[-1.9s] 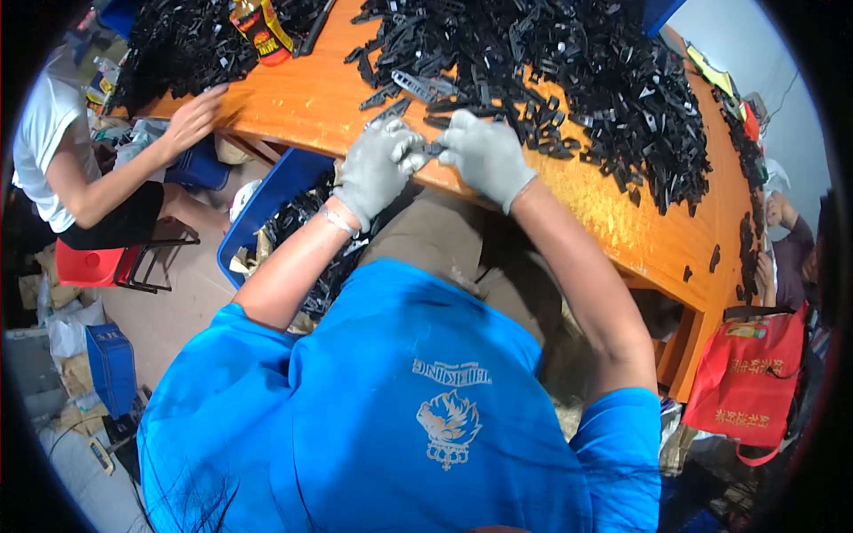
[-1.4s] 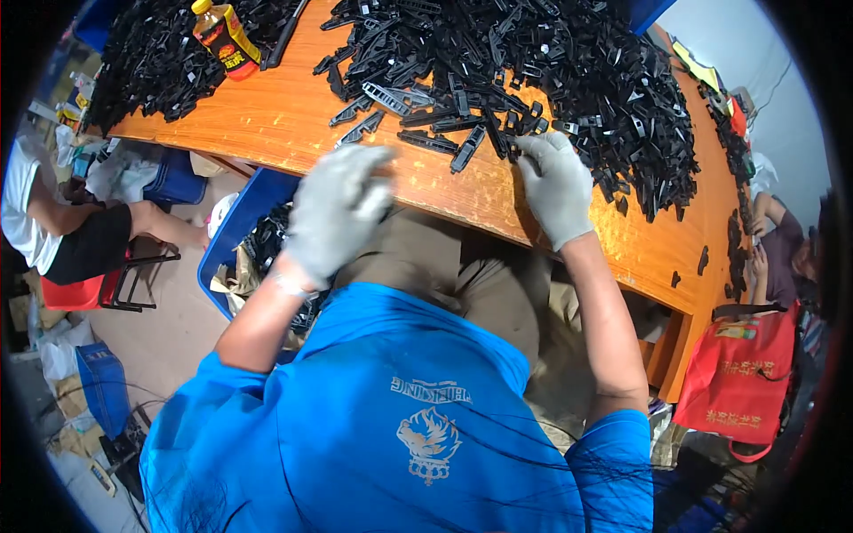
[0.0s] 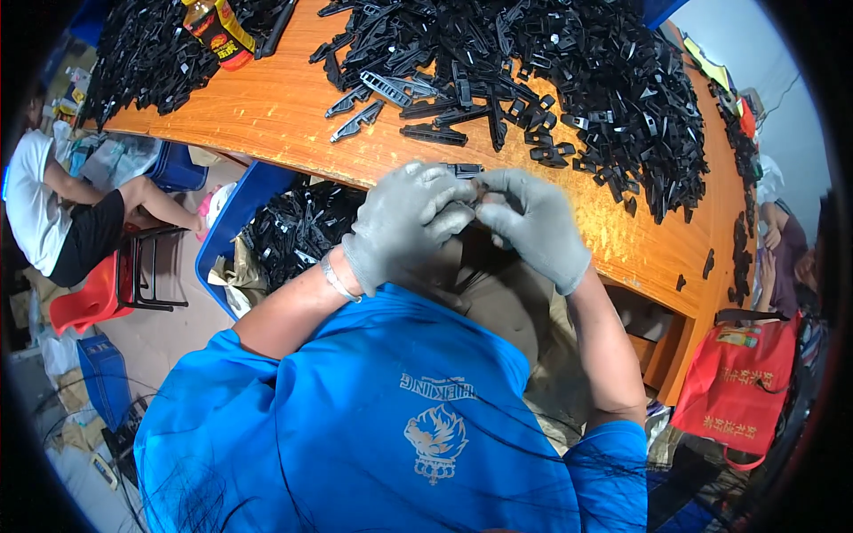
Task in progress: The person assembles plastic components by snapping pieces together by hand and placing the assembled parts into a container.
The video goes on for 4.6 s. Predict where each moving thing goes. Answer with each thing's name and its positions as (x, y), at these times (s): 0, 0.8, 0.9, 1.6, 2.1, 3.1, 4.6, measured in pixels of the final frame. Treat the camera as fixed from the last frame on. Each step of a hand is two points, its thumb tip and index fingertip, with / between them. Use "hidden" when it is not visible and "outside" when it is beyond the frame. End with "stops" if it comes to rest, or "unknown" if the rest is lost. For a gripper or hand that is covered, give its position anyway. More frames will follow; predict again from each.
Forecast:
long black plastic piece: (457, 171) (444, 167) (440, 162) hidden hidden hidden hidden
small black plastic clip: (478, 191) (456, 167) (450, 163) hidden hidden hidden hidden
long black plastic piece: (433, 135) (433, 135) (433, 135) (445, 134) (445, 176) (418, 160) hidden
small black plastic clip: hidden hidden hidden (545, 152) (543, 173) (429, 160) hidden
long black plastic piece: (461, 116) (461, 116) (461, 116) (461, 116) (461, 116) (461, 116) (468, 168)
small black plastic clip: hidden hidden hidden hidden (521, 155) (521, 155) (514, 187)
left hand: (459, 212)/(460, 193) (437, 173)/(436, 160) (437, 171)/(436, 158) (436, 144)/(437, 129) (435, 193)/(432, 188) (417, 170)/(415, 155) (446, 165)/(459, 152)
right hand: (484, 208)/(479, 182) (463, 175)/(462, 161) (454, 173)/(453, 159) (550, 170)/(551, 151) (553, 190)/(544, 176) (430, 172)/(431, 157) (516, 198)/(518, 188)

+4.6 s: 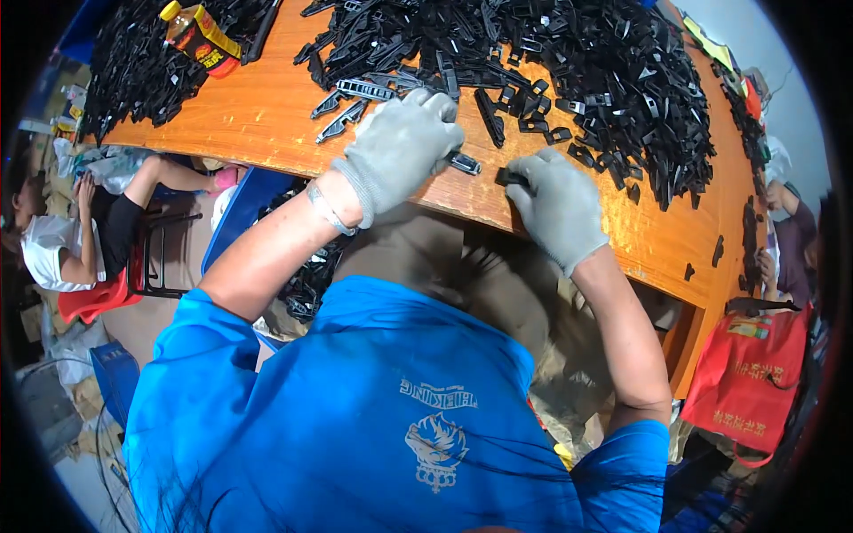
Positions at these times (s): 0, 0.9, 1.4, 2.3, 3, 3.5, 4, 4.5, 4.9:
long black plastic piece: (456, 160) (333, 200) hidden hidden hidden hidden hidden hidden hidden
long black plastic piece: (490, 117) (490, 117) (507, 99) (454, 162) (365, 184) hidden hidden hidden hidden
small black plastic clip: hidden hidden (531, 125) (482, 156) hidden hidden hidden hidden hidden
long black plastic piece: (341, 121) (341, 121) (341, 121) (341, 121) (341, 121) (379, 141) (419, 164) stops
small black plastic clip: hidden hidden hidden hidden hidden (543, 133) (486, 157) (458, 163) (468, 164)
left hand: (436, 158)/(448, 143) (318, 199)/(329, 178) (505, 143)/(493, 125) (446, 169)/(439, 157) (348, 196)/(347, 175) (360, 132)/(351, 109) (411, 169)/(412, 149) (405, 170)/(401, 157) (400, 171)/(399, 160)
right hand: (511, 188)/(513, 178) (482, 171)/(485, 159) (541, 135)/(533, 123) (487, 170)/(484, 151) (508, 165)/(510, 150) (528, 138)/(534, 123) (482, 167)/(487, 148) (450, 169)/(446, 154) (463, 173)/(463, 161)

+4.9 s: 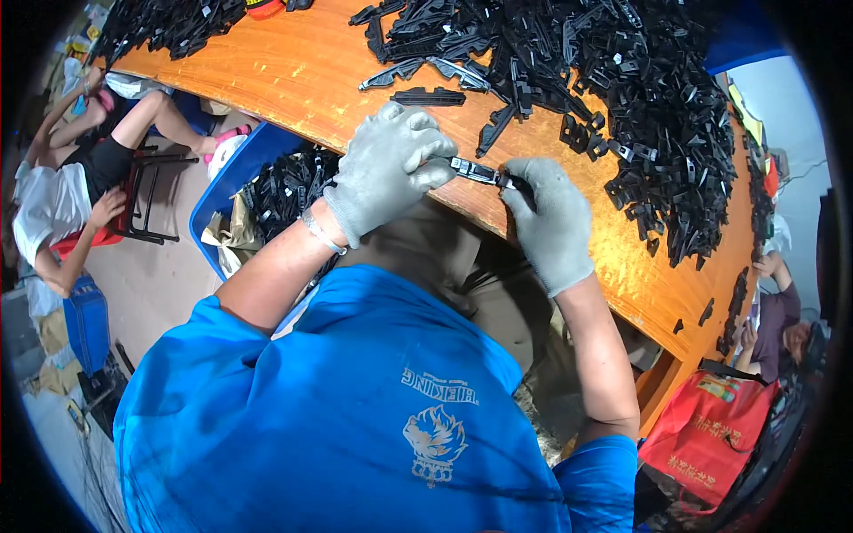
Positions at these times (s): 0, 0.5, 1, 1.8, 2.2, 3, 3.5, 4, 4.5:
long black plastic piece: (467, 168) (466, 168) (427, 178) hidden hidden hidden hidden hidden hidden
small black plastic clip: (514, 183) (496, 173) (448, 186) hidden hidden hidden hidden hidden hidden
long black plastic piece: (494, 131) (494, 131) (494, 131) (501, 144) (501, 175) (485, 154) hidden hidden hidden
small black plastic clip: hidden hidden hidden (563, 128) (555, 176) (491, 155) hidden hidden hidden
long black plastic piece: (428, 97) (428, 97) (428, 97) (428, 97) (428, 97) (428, 97) (428, 97) (457, 135) (456, 141)
small black plastic clip: hidden hidden hidden hidden hidden hidden hidden (551, 158) (538, 176)
left hand: (444, 172)/(444, 159) (447, 175)/(448, 162) (399, 182)/(406, 160) (480, 149)/(473, 145) (483, 191)/(477, 180) (473, 165)/(472, 150) (387, 122)/(390, 95) (438, 144)/(441, 138) (435, 146)/(435, 131)
right hand: (506, 191)/(509, 179) (496, 186)/(502, 174) (472, 200)/(474, 187) (559, 133)/(563, 111) (556, 185)/(560, 172) (495, 167)/(501, 163) (572, 139)/(580, 138) (542, 168)/(550, 143) (536, 187)/(546, 175)

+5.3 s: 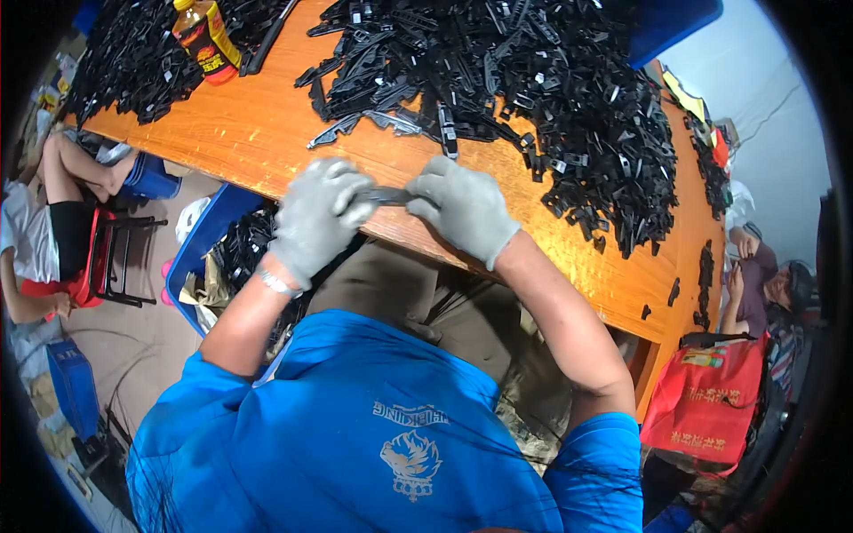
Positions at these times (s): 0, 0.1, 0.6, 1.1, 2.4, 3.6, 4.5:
long black plastic piece: (381, 196) (332, 193) hidden hidden hidden hidden hidden
small black plastic clip: (400, 197) (351, 190) hidden hidden hidden hidden hidden
long black plastic piece: (335, 131) (335, 131) (328, 131) (386, 182) (373, 195) hidden hidden
small black plastic clip: hidden hidden (513, 162) (479, 206) (389, 197) hidden hidden
long black plastic piece: (448, 132) (448, 132) (448, 132) (448, 132) (448, 132) (450, 203) (435, 203)
small black plastic clip: hidden hidden hidden hidden hidden (481, 190) (481, 214)
left hand: (360, 201)/(362, 183) (308, 207)/(313, 184) (333, 144)/(327, 127) (370, 192)/(377, 168) (368, 204)/(370, 187) (420, 208)/(429, 182) (411, 206)/(413, 191)
right hand: (422, 201)/(422, 192) (467, 186)/(468, 180) (514, 168)/(523, 160) (478, 216)/(489, 208) (396, 212)/(397, 200) (480, 199)/(481, 175) (480, 224)/(488, 206)

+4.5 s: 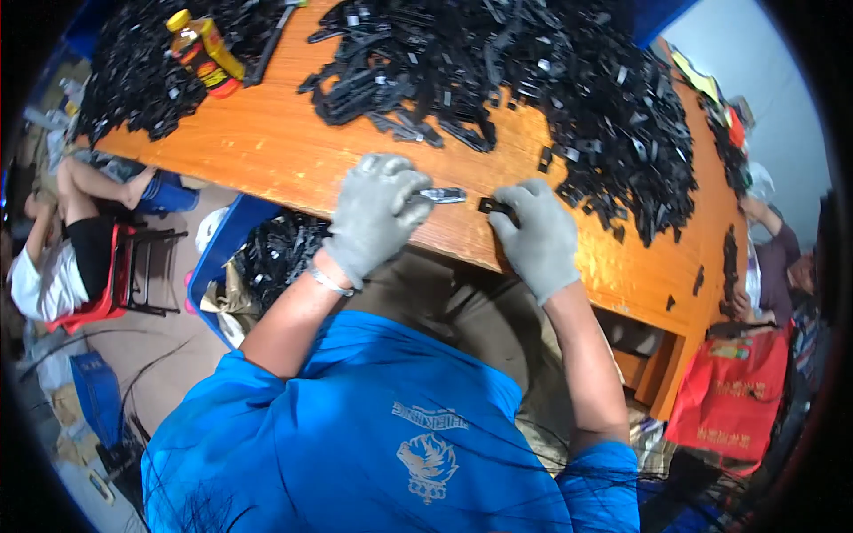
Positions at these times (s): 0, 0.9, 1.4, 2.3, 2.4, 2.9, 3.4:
small black plastic clip: (493, 207) (436, 191) hidden hidden hidden hidden hidden
long black plastic piece: hidden hidden hidden (406, 134) (414, 149) (426, 188) (424, 190)
small black plastic clip: hidden hidden hidden (497, 165) (515, 153) (470, 189) (433, 188)
left hand: (421, 202)/(422, 187) (418, 204)/(416, 187) (360, 155)/(375, 125) (400, 141)/(408, 120) (402, 155)/(410, 133) (405, 192)/(403, 173) (418, 198)/(410, 189)
right hand: (493, 217)/(500, 198) (439, 203)/(443, 196) (546, 160)/(553, 158) (502, 177)/(503, 166) (518, 159)/(519, 143) (468, 199)/(472, 194) (437, 198)/(442, 192)

